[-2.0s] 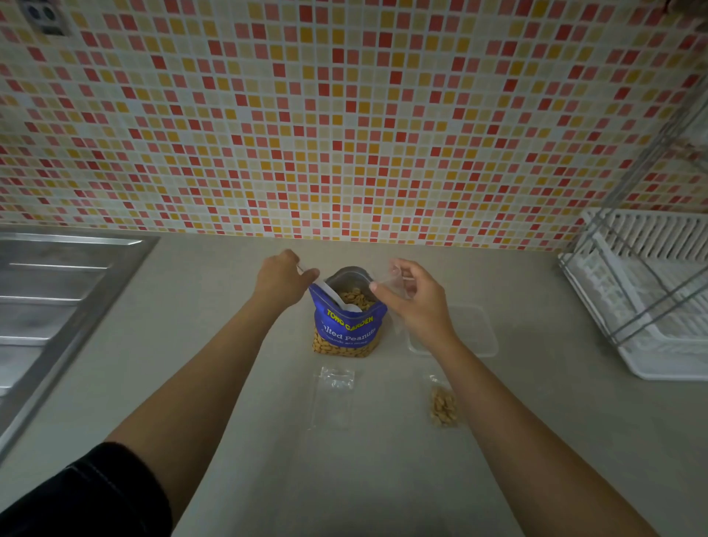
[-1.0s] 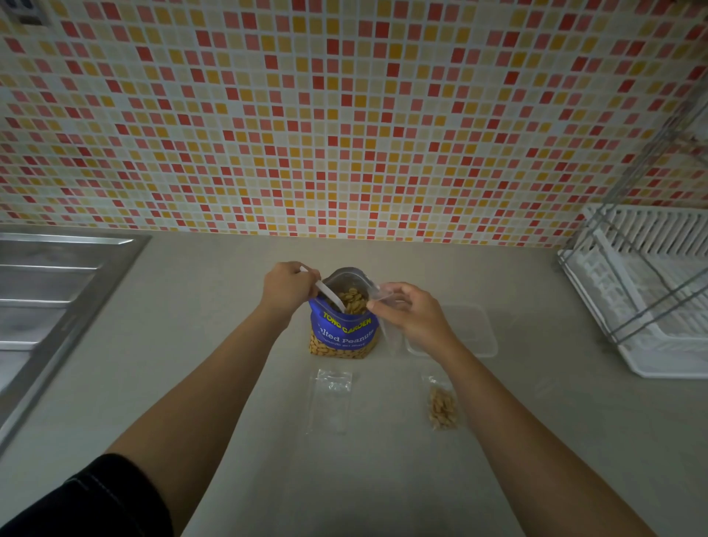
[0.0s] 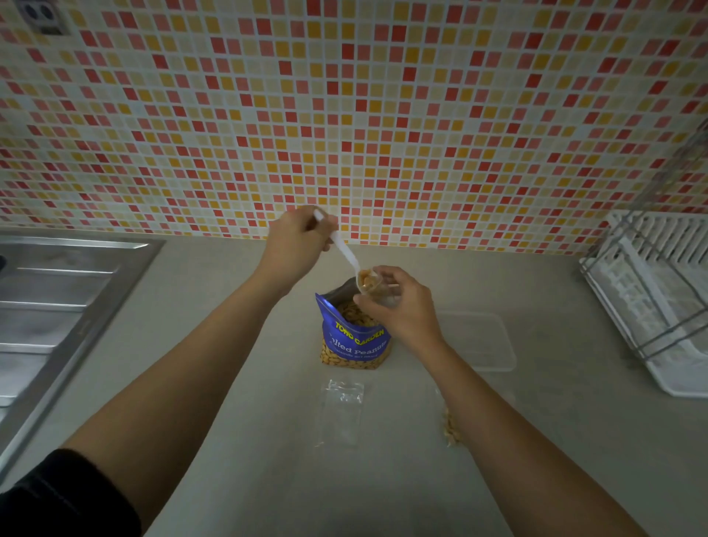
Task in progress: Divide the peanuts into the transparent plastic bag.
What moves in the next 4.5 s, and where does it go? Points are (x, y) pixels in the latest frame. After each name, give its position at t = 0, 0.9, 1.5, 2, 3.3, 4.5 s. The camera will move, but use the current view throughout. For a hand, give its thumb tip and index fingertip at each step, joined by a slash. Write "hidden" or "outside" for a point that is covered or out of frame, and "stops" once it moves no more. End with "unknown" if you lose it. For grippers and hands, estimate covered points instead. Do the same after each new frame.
white plastic spoon: (346, 252) (344, 291) (346, 298) (322, 280) (343, 303) (340, 298)
small transparent zip bag: (382, 291) (402, 304) (405, 304) (401, 305) (416, 319) (421, 419)
left hand: (327, 214)/(332, 226) (329, 270)/(332, 278) (320, 274)/(330, 282) (287, 259)/(296, 263) (332, 283)/(322, 269) (408, 429)/(405, 414)
right hand: (356, 297)/(372, 269) (382, 298)/(396, 282) (385, 298)/(398, 281) (376, 310)/(394, 281) (405, 289)/(426, 295) (432, 399)/(437, 389)

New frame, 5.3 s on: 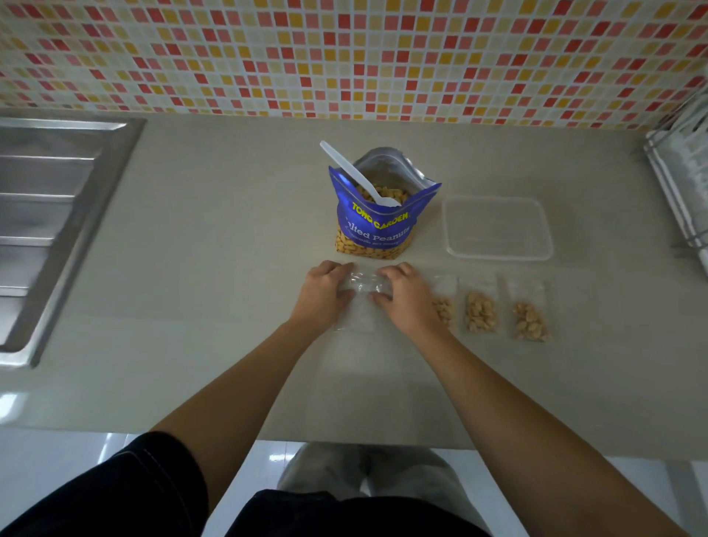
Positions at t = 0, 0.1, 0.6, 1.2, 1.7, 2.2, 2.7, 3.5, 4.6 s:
small transparent zip bag: (361, 300) (359, 300) (357, 301) (369, 299) (383, 292) (386, 255) (388, 225) (415, 206) (430, 201)
left hand: (350, 294)/(349, 265) (351, 293)/(348, 261) (341, 280)/(344, 270) (338, 256)/(348, 261) (362, 267)/(369, 258) (349, 236)/(348, 195) (354, 205)/(344, 149) (334, 140)/(315, 150) (331, 141)/(339, 151)
right hand: (370, 297)/(379, 275) (368, 298)/(377, 281) (372, 294)/(373, 291) (380, 274)/(378, 262) (386, 268)/(386, 251) (412, 256)/(439, 215) (373, 253)/(399, 182) (392, 210)/(413, 184) (405, 205)/(420, 182)

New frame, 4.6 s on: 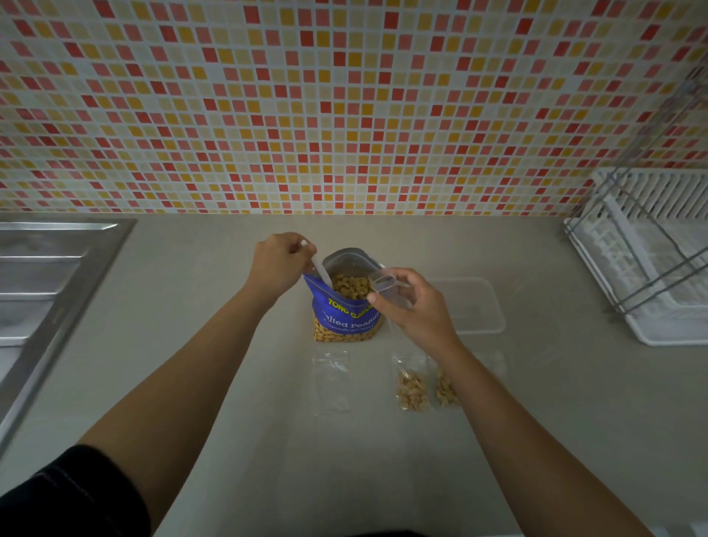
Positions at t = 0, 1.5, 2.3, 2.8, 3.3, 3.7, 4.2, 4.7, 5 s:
white plastic spoon: (321, 269) (308, 240) (311, 232) (318, 255) (325, 275) (329, 278) (321, 270) (316, 233) (355, 228)
small transparent zip bag: (389, 292) (382, 275) (391, 262) (391, 278) (392, 280) (395, 280) (404, 276) (379, 275) (376, 267)
left hand: (305, 244)/(312, 251) (263, 217)/(270, 218) (284, 191)/(289, 202) (335, 272)/(331, 277) (298, 259)/(311, 266) (293, 263)/(305, 267) (277, 258)/(287, 261) (271, 207)/(280, 209) (347, 197)/(349, 202)
right hand: (370, 296)/(381, 275) (364, 287)/(378, 254) (368, 257)/(386, 243) (368, 279)/(383, 263) (371, 283)/(383, 268) (373, 282)/(383, 268) (382, 274)/(395, 253) (359, 280)/(376, 250) (354, 267)/(371, 243)

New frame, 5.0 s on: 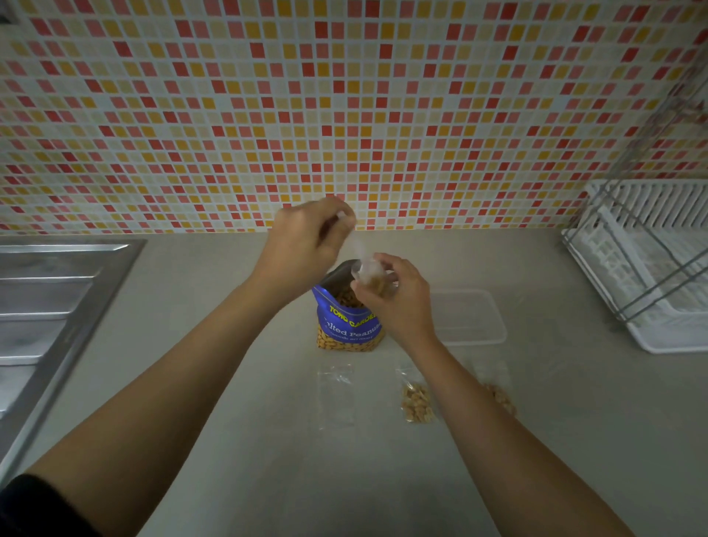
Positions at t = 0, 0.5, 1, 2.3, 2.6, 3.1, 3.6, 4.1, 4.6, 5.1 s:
white plastic spoon: (356, 244) (326, 260) (326, 291) (323, 284) stops
small transparent zip bag: (377, 280) (389, 299) (393, 317) (386, 402) (386, 403) (383, 400) stops
small transparent zip bag: (336, 394) (336, 394) (336, 394) (336, 394) (336, 394) (336, 394) (339, 395) (337, 390) (355, 371) (370, 354)
left hand: (348, 215)/(350, 219) (300, 229)/(309, 235) (318, 282)/(315, 272) (380, 402)/(368, 381) (375, 403)/(373, 382) (373, 412)/(371, 411) (323, 387)/(322, 362) (323, 382)/(332, 376) (326, 350)/(333, 346) (343, 344)/(343, 322)
right hand: (356, 280)/(372, 257) (370, 284)/(392, 274) (379, 298)/(402, 300) (394, 399)/(393, 386) (391, 402)/(387, 380) (388, 405)/(383, 382) (377, 405)/(380, 385) (357, 400)/(367, 372) (380, 365)/(385, 359) (388, 346)/(398, 330)

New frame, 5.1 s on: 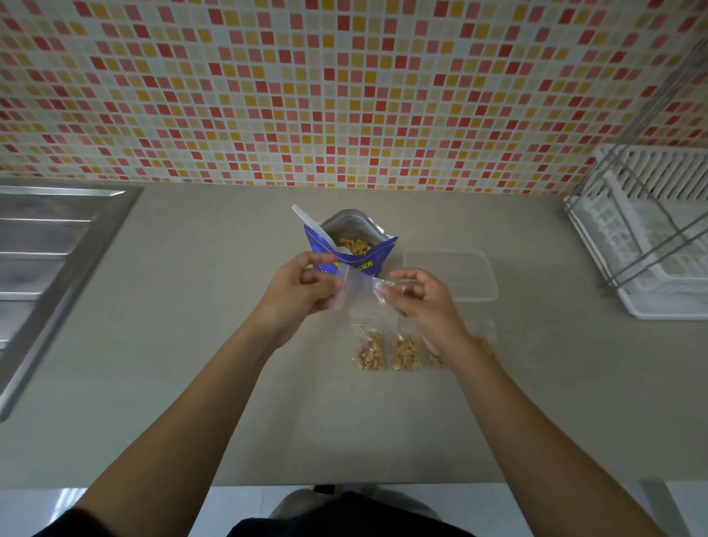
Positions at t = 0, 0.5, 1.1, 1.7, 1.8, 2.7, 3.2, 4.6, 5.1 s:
white plastic spoon: (320, 230) (320, 230) (320, 230) (320, 230) (320, 230) (323, 235) (332, 216) (335, 230) (314, 211)
small transparent zip bag: (361, 290) (363, 271) (367, 263) (366, 266) (367, 265) (382, 248) (395, 238) (400, 239) (385, 231)
left hand: (336, 286)/(336, 264) (328, 260)/(327, 224) (344, 251)/(340, 214) (343, 254)/(339, 224) (343, 253)/(343, 228) (302, 202)/(282, 209) (329, 201)/(330, 202) (306, 206)/(312, 216) (279, 186)/(288, 194)
right hand: (380, 291)/(390, 276) (384, 280)/(401, 238) (351, 287)/(369, 229) (344, 279)/(356, 243) (345, 276)/(355, 242) (357, 258)/(377, 226) (373, 240)/(389, 222) (377, 242)/(397, 219) (362, 245)/(381, 214)

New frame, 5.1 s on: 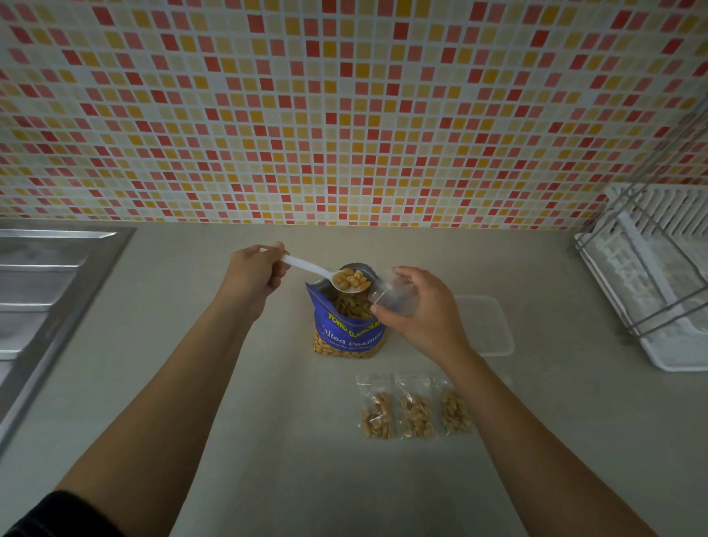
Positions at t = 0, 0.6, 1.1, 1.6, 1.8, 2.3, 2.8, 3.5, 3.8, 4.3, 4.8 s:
white plastic spoon: (316, 269) (324, 254) (372, 245) (327, 253) (335, 288) (337, 287) (339, 286) (340, 285) (319, 279) (318, 249) (355, 253)
small transparent zip bag: (395, 295) (386, 291) (388, 279) (402, 288) (396, 294) (398, 296) (398, 300) (403, 299) (401, 297) (377, 292) (376, 289)
left hand: (278, 243)/(288, 251) (295, 218)/(304, 230) (372, 219)/(365, 224) (317, 221)/(316, 236) (332, 260)/(327, 273) (351, 273)/(347, 275) (335, 262)/(333, 270) (317, 253)/(326, 267) (285, 249)/(295, 260) (283, 211)/(294, 223) (357, 210)/(347, 225)
right hand: (370, 308)/(389, 271) (358, 302)/(375, 268) (363, 277)/(383, 251) (376, 287)/(396, 264) (373, 295)/(390, 270) (377, 294)/(393, 271) (377, 298)/(393, 272) (381, 295)/(396, 270) (377, 307)/(395, 269) (353, 303)/(370, 269) (350, 293)/(369, 265)

